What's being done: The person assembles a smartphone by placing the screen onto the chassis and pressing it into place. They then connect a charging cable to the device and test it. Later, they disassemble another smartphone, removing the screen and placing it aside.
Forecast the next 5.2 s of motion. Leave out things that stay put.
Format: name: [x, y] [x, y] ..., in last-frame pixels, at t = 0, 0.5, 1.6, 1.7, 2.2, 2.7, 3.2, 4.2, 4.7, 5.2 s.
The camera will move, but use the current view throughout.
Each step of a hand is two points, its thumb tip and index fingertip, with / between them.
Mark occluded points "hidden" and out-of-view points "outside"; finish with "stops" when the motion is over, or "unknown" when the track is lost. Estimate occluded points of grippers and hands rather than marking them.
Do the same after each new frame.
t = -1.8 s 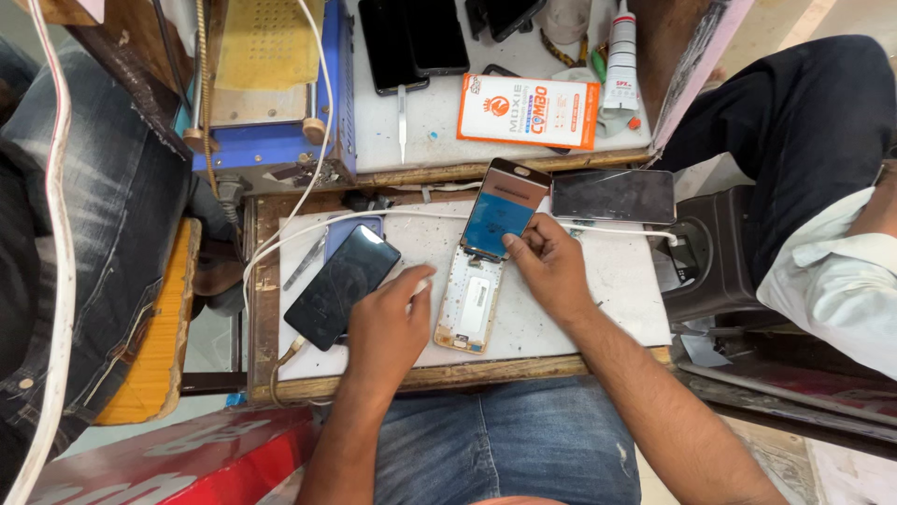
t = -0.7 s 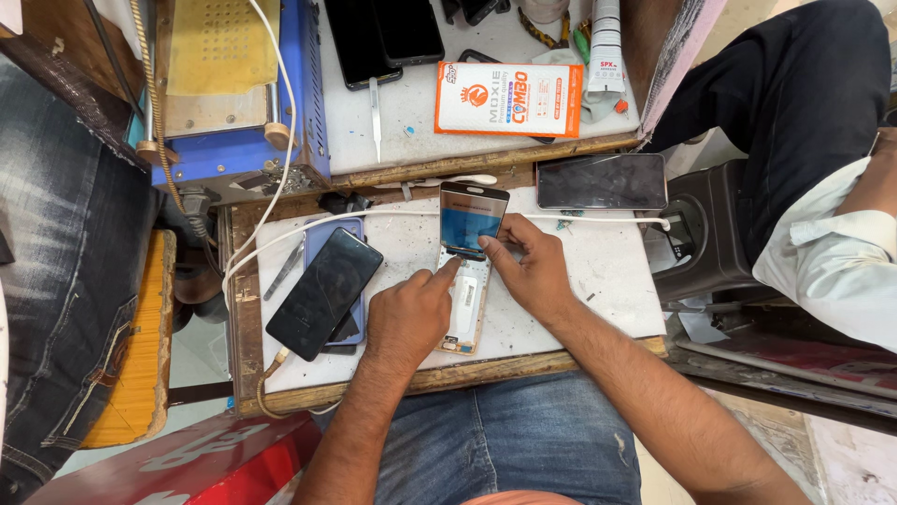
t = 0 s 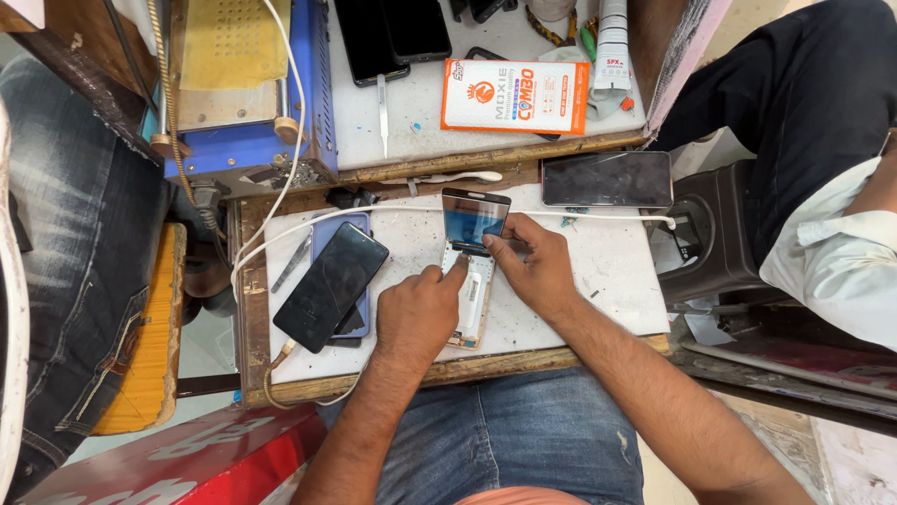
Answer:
replacement phone screen panel: [474, 220] [473, 225] [471, 256] [462, 274] hidden hidden hidden hidden hidden hidden
white charging cable: [234, 272] [237, 274] [236, 277] [234, 280] [236, 283] [235, 283] [225, 301] [225, 312] [222, 312] [229, 307]
left hand: [449, 286]/[460, 261] [460, 285]/[467, 260] [420, 304]/[419, 290] [411, 321]/[417, 305] [432, 361]/[432, 340] [409, 363]/[413, 331] [420, 354]/[421, 337] [433, 336]/[428, 323] [447, 336]/[440, 312] [440, 336]/[437, 317]
right hand: [483, 238]/[485, 229] [485, 240]/[487, 230] [488, 263]/[482, 242] [494, 280]/[479, 257] [513, 298]/[481, 268] [504, 307]/[433, 287] [497, 322]/[449, 263] [502, 324]/[423, 283] [514, 324]/[458, 272] [501, 333]/[445, 277]

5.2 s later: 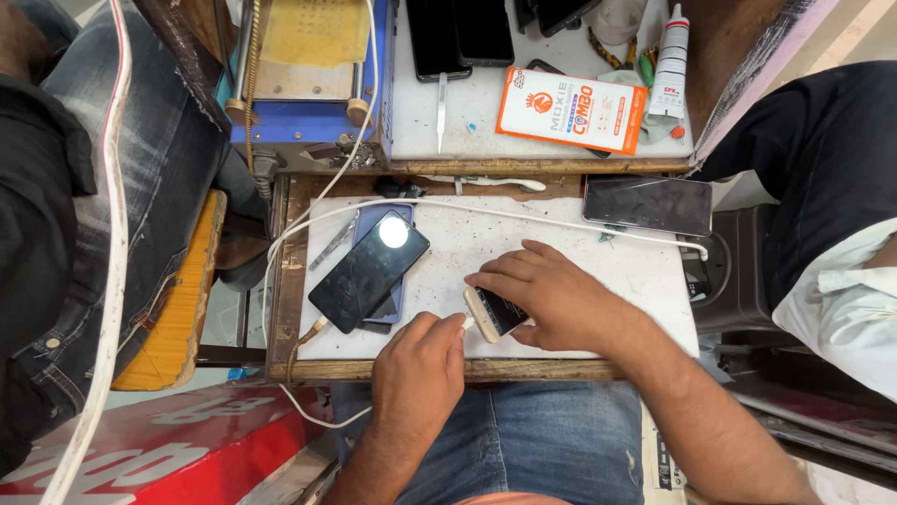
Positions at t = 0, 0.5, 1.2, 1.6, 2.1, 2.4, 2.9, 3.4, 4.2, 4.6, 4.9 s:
white charging cable: [266, 278] [266, 276] [268, 253] stops
black smartphone with colorful wallpaper: [369, 272] [369, 272] [369, 272] [369, 272] [369, 272] [366, 273] [355, 253] stops
left hand: [461, 335]/[459, 316] [458, 326]/[461, 312] [440, 325]/[437, 311] [434, 318]/[439, 312] [443, 322]/[440, 314] [408, 320]/[398, 306] [384, 301]/[370, 290] [385, 308]/[375, 283] [473, 348]/[458, 288] [472, 351]/[458, 288] [483, 349]/[474, 280]
right hand: [519, 341]/[473, 278] [516, 343]/[467, 270] [585, 307]/[581, 258] [583, 315]/[578, 264] [584, 314]/[578, 273] [584, 316]/[581, 270] [578, 319]/[574, 274] [573, 320]/[567, 275] [571, 316]/[567, 276] stops

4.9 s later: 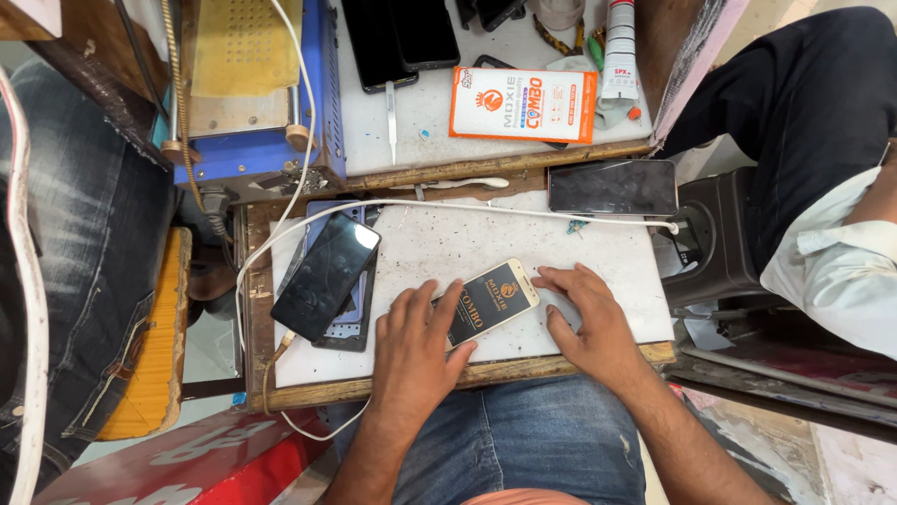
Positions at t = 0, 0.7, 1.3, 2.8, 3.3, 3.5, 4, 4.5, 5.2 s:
left hand: [472, 351]/[454, 284] [485, 344]/[474, 275] [488, 344]/[468, 278] [435, 347]/[410, 306] [429, 344]/[430, 332] [435, 348]/[428, 330] [487, 339]/[466, 278] [485, 328]/[438, 263] [488, 339]/[443, 282]
right hand: [551, 311]/[545, 271] [557, 314]/[549, 263] [532, 319]/[523, 281] [520, 327]/[519, 277] [529, 337]/[527, 283] [525, 329]/[529, 274] [568, 301]/[575, 262] [520, 283]/[521, 241] [517, 290]/[518, 249]

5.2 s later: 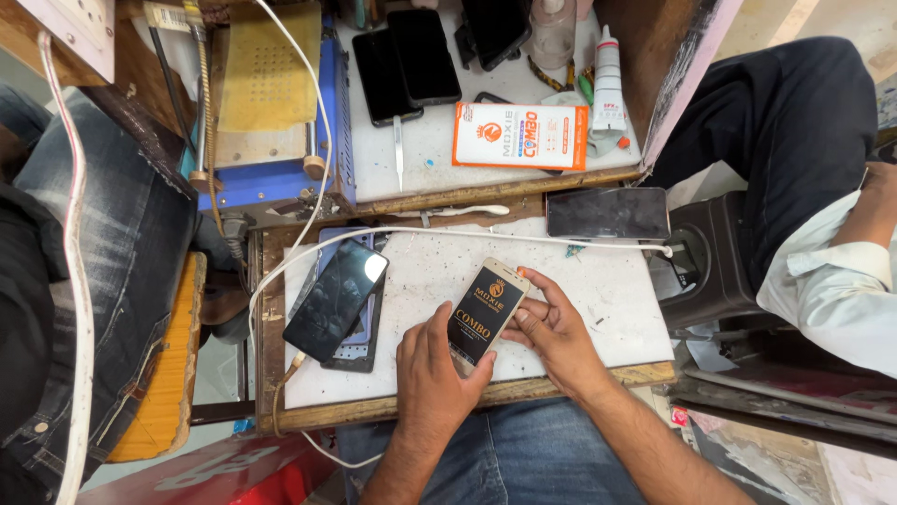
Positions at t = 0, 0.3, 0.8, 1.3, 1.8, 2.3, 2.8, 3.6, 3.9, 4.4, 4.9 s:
white and gold smartphone: [484, 311] [485, 311] [442, 296] [414, 288] [421, 295] [400, 283] [392, 279] [389, 289] stops
black smartphone with colorful wallpaper: [335, 300] [335, 300] [335, 300] [335, 300] [335, 300] [335, 300] [335, 300] [335, 300] [335, 300] [314, 297] [318, 287]
left hand: [491, 360]/[447, 303] [492, 359]/[452, 300] [456, 329]/[412, 288] [436, 315]/[392, 287] [440, 325]/[397, 294] [421, 312]/[376, 286] [416, 308]/[370, 283] [461, 335]/[446, 309] [494, 367]/[485, 348] [336, 319]/[303, 288] [339, 303]/[306, 280]
right hand: [519, 311]/[519, 271] [521, 310]/[517, 270] [523, 309]/[522, 264] [526, 314]/[525, 270] [511, 344]/[499, 320] [508, 342]/[502, 312] [514, 346]/[509, 318] [628, 284]/[687, 222] [619, 287]/[656, 230] [582, 306]/[586, 265] [577, 306]/[579, 270]

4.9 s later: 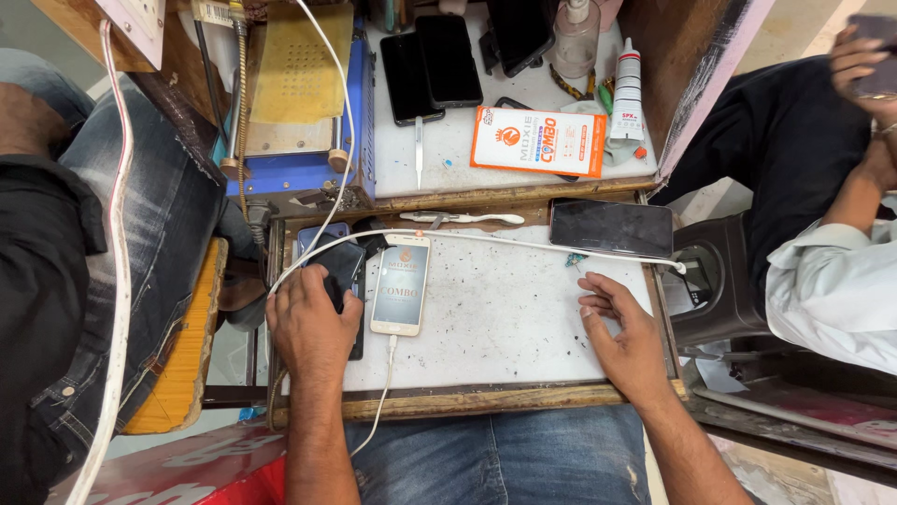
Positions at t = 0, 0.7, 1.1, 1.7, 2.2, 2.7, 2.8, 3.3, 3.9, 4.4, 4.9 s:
white and gold smartphone: [401, 285] [401, 285] [401, 285] [401, 285] [401, 285] [401, 285] [401, 285] [401, 285] [404, 278] [506, 318] [498, 324]
black smartphone with colorful wallpaper: [332, 278] [319, 293] stops
left hand: [350, 296]/[320, 271] [476, 359]/[473, 348] [479, 362]/[475, 352] [478, 361]/[474, 353] [480, 360]/[476, 350] [479, 361]/[475, 351] [479, 361]/[475, 352] [478, 361]/[474, 353] [432, 309]/[391, 265] [491, 355]/[493, 302] [472, 368]/[463, 299]
right hand: [585, 313]/[589, 277] [585, 313]/[581, 289] [613, 330]/[610, 308] [602, 341]/[600, 325] [614, 308]/[619, 298] [668, 297]/[673, 293] [693, 304]/[701, 302] [625, 310]/[630, 301] [566, 335]/[564, 321] [560, 347]/[564, 299] [531, 354]/[509, 284]

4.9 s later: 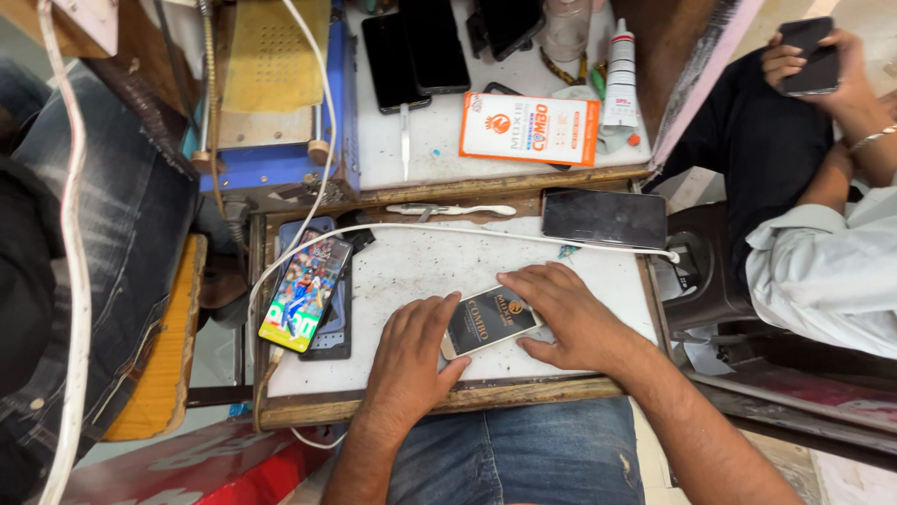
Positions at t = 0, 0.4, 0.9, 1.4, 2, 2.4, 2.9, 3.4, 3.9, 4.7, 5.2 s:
black smartphone with colorful wallpaper: [304, 292] [304, 292] [304, 292] [304, 292] [304, 292] [281, 300] [308, 283] [303, 291] [302, 290] [315, 275] [316, 274]
left hand: [465, 362]/[454, 293] [470, 363]/[458, 298] [467, 360]/[455, 300] [466, 359]/[453, 299] [462, 363]/[450, 304] [344, 274]/[338, 228] [279, 309]/[261, 267] [268, 348]/[254, 305] [268, 352]/[251, 313] [335, 293]/[291, 249] [335, 295]/[287, 251]

